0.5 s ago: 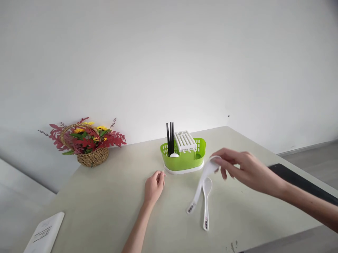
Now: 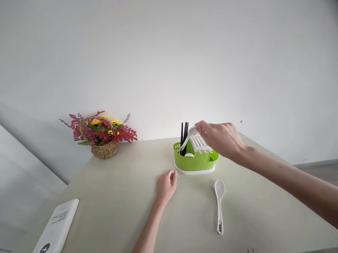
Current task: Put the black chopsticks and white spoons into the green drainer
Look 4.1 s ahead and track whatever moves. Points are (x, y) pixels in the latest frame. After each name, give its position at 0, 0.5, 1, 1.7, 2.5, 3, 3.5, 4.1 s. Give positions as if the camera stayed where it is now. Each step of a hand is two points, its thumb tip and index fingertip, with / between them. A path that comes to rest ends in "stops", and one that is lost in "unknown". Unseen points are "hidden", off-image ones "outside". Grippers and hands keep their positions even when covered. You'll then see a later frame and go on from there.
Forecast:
white spoon: (189, 137) (184, 146) (181, 153) stops
white spoon: (219, 203) (219, 203) (219, 203) (219, 203) (222, 187) (195, 131) (173, 145) (170, 147)
right hand: (200, 129)/(199, 128) (187, 153)/(184, 156) (186, 156)/(185, 157) (227, 179)/(221, 176) (232, 169)/(232, 180) (207, 124)/(208, 126) (179, 141)/(181, 144) (177, 148)/(179, 151)

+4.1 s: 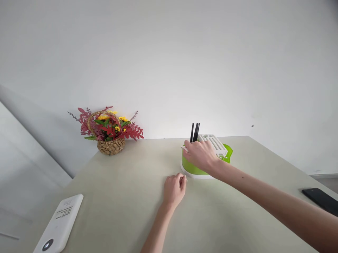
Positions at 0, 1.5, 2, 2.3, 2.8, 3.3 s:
white spoon: (184, 148) (252, 134) stops
green cutlery drainer: (205, 159) (222, 153) (238, 148) (245, 147) (250, 146) (250, 146)
right hand: (187, 148)/(189, 152) (229, 154)/(228, 134) (245, 148)/(246, 130) (252, 146)/(254, 129) (260, 147)/(259, 129) (218, 187)/(211, 171)

